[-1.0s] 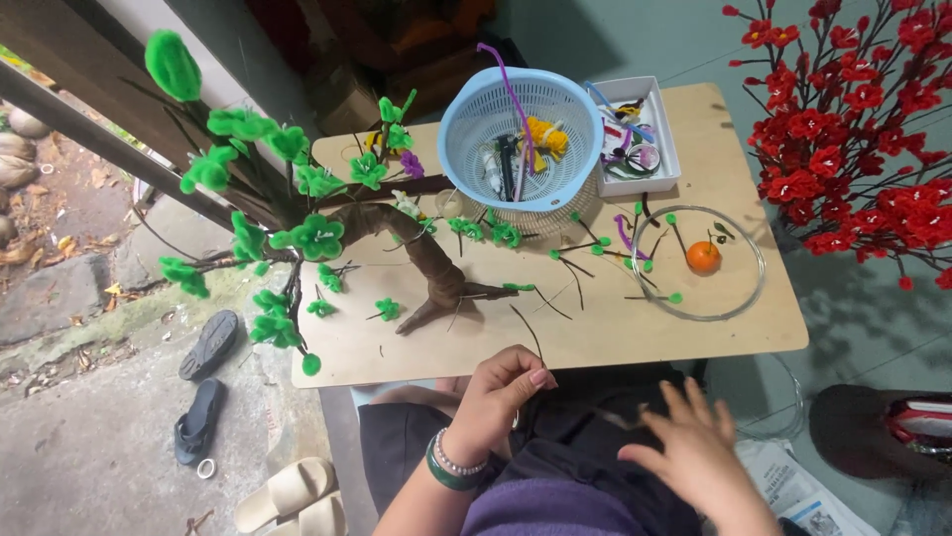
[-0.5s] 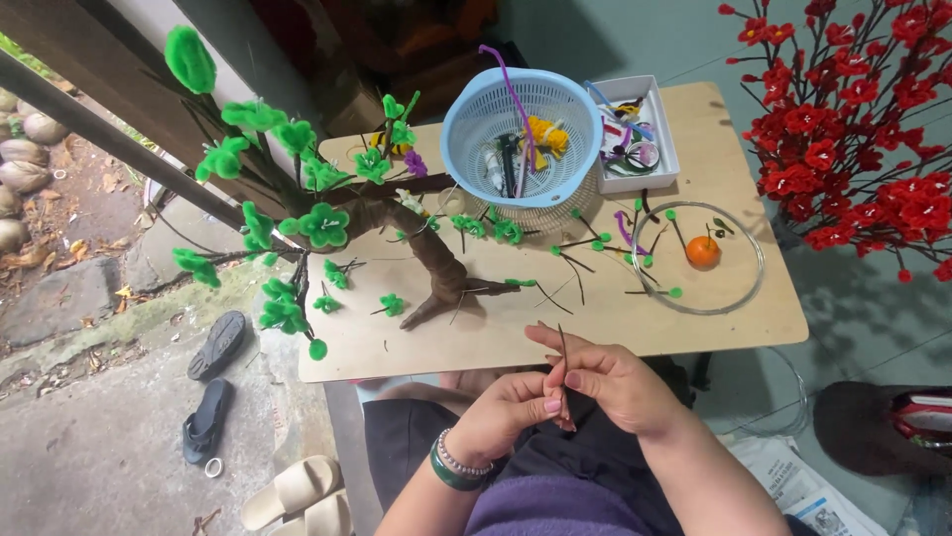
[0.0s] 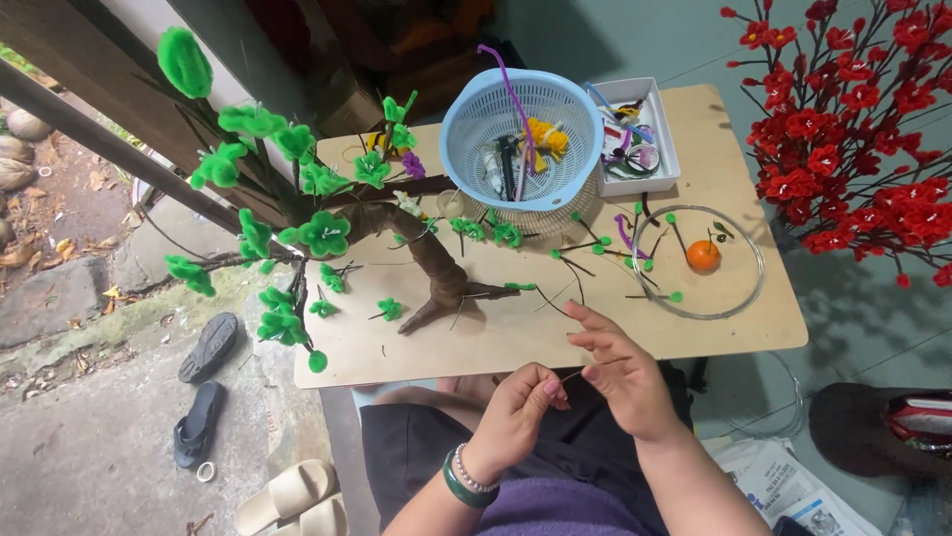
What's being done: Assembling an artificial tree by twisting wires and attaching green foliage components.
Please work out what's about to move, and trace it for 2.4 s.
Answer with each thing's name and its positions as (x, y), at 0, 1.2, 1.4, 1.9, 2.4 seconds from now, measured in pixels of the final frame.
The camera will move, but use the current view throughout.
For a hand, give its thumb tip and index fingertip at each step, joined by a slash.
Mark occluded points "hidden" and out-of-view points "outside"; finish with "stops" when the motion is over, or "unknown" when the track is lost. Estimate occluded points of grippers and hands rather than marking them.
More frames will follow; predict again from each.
thin brown wire stem: (568, 377) (578, 364) (579, 365) (554, 378) (525, 311)
left hand: (556, 379)/(561, 396) (538, 374)/(556, 374) (555, 386)/(562, 386) (560, 384)/(558, 388) (519, 327)/(513, 329)
right hand: (582, 372)/(572, 355) (575, 365)/(567, 365) (575, 364)/(569, 364) (561, 379)/(570, 378) (555, 310)/(554, 300)

